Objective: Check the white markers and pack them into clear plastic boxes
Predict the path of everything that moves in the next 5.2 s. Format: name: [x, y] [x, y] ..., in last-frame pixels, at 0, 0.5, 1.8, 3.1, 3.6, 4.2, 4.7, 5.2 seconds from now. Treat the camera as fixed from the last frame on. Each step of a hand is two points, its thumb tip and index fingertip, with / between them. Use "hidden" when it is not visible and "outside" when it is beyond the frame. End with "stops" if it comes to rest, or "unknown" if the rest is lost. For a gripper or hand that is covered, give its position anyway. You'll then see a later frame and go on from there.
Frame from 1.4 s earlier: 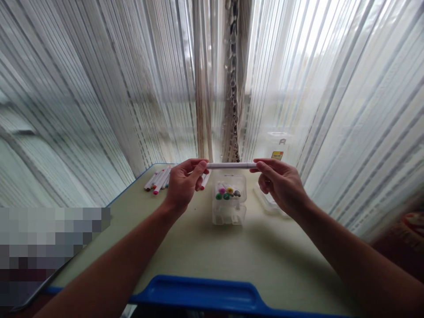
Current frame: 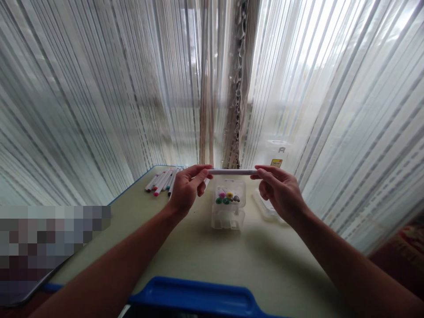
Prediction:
left hand: [211, 171]/[213, 168] [210, 168]/[212, 168] [213, 169]/[213, 170] [211, 167]/[210, 168] [212, 165]/[209, 173] [215, 171]/[213, 167] [217, 173]/[216, 167] [227, 182]/[222, 167]

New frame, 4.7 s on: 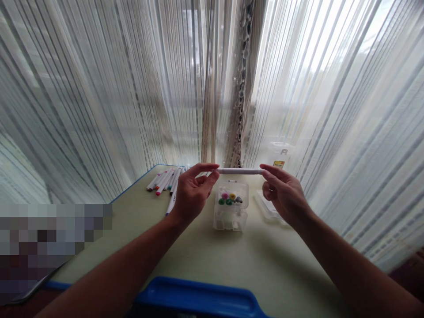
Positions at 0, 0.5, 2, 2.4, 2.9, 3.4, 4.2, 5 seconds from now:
white marker with dark teal cap: [240, 171] [243, 175] [245, 177] [243, 174] [239, 170] [240, 172] [226, 169] [235, 170]
left hand: [221, 174]/[219, 168] [231, 183]/[226, 168] [228, 179]/[229, 180] [225, 175]/[227, 171] [215, 165]/[214, 170] [214, 167]/[215, 170] [207, 171]/[206, 169] [217, 171]/[214, 162]
right hand: [261, 171]/[260, 167] [257, 175]/[257, 169] [260, 172]/[257, 170] [264, 168]/[261, 171] [267, 168]/[261, 168] [267, 169]/[263, 172] [277, 170]/[263, 170] [265, 171]/[259, 170]

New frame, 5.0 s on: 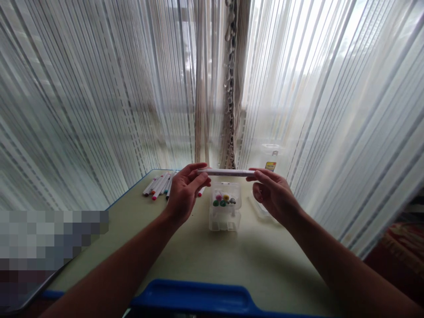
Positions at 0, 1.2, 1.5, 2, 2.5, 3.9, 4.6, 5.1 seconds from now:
white marker with dark teal cap: [227, 172] [216, 168] [209, 172] [217, 175] [226, 175] [222, 177] [226, 176] [231, 175]
left hand: [210, 175]/[207, 166] [197, 170]/[199, 169] [198, 172]/[199, 170] [201, 170]/[200, 169] [204, 167]/[201, 179] [205, 168]/[200, 176] [203, 168]/[201, 174] [205, 174]/[206, 169]
right hand: [255, 173]/[250, 171] [252, 178]/[248, 170] [250, 177]/[245, 172] [251, 176]/[245, 173] [249, 178]/[246, 174] [242, 191]/[241, 177] [245, 183]/[246, 173] [256, 177]/[258, 176]

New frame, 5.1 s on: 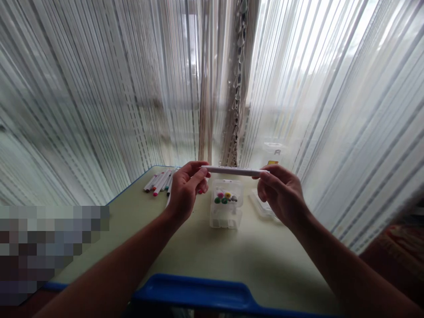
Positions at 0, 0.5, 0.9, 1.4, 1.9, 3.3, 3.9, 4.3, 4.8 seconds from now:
white marker with dark teal cap: [234, 171] [226, 180] [224, 181] [221, 181] [222, 182] [260, 174] [263, 185] [245, 190] [236, 194]
left hand: [208, 170]/[209, 165] [204, 169]/[206, 166] [201, 171]/[203, 167] [197, 170]/[198, 167] [198, 172]/[199, 169] [200, 172]/[206, 175] stops
right hand: [260, 174]/[261, 173] [239, 197]/[242, 188] [240, 197]/[240, 190] [240, 197]/[238, 192] [240, 198]/[238, 193] [286, 161]/[288, 164] [272, 184]/[282, 181] [249, 193]/[258, 194] [236, 198]/[243, 198]

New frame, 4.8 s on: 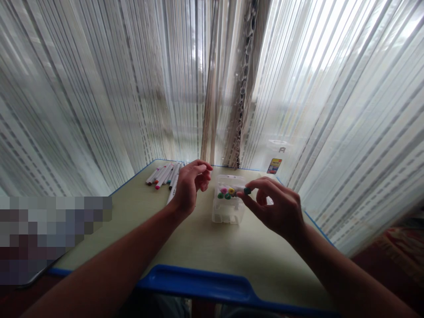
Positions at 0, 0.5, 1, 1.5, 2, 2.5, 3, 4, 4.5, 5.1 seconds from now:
right hand: [240, 194]/[247, 194] [236, 198]/[241, 196] [235, 197]/[237, 192] [242, 195]/[237, 191] [244, 193]/[239, 191] [257, 183]/[251, 188] [260, 177]/[254, 182] [248, 160]/[244, 167] [242, 179]/[240, 185] [243, 178]/[241, 184]

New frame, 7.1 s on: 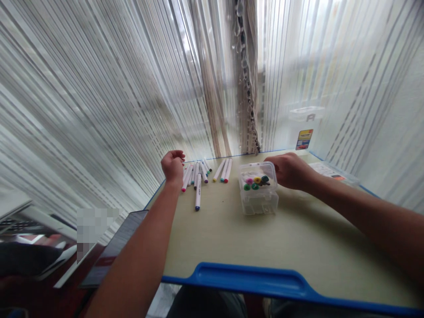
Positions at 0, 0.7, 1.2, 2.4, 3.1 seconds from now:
left hand: [182, 162]/[183, 154] [216, 175]/[218, 172] [218, 178]/[218, 172] [231, 183]/[229, 180] [227, 176]/[227, 171]

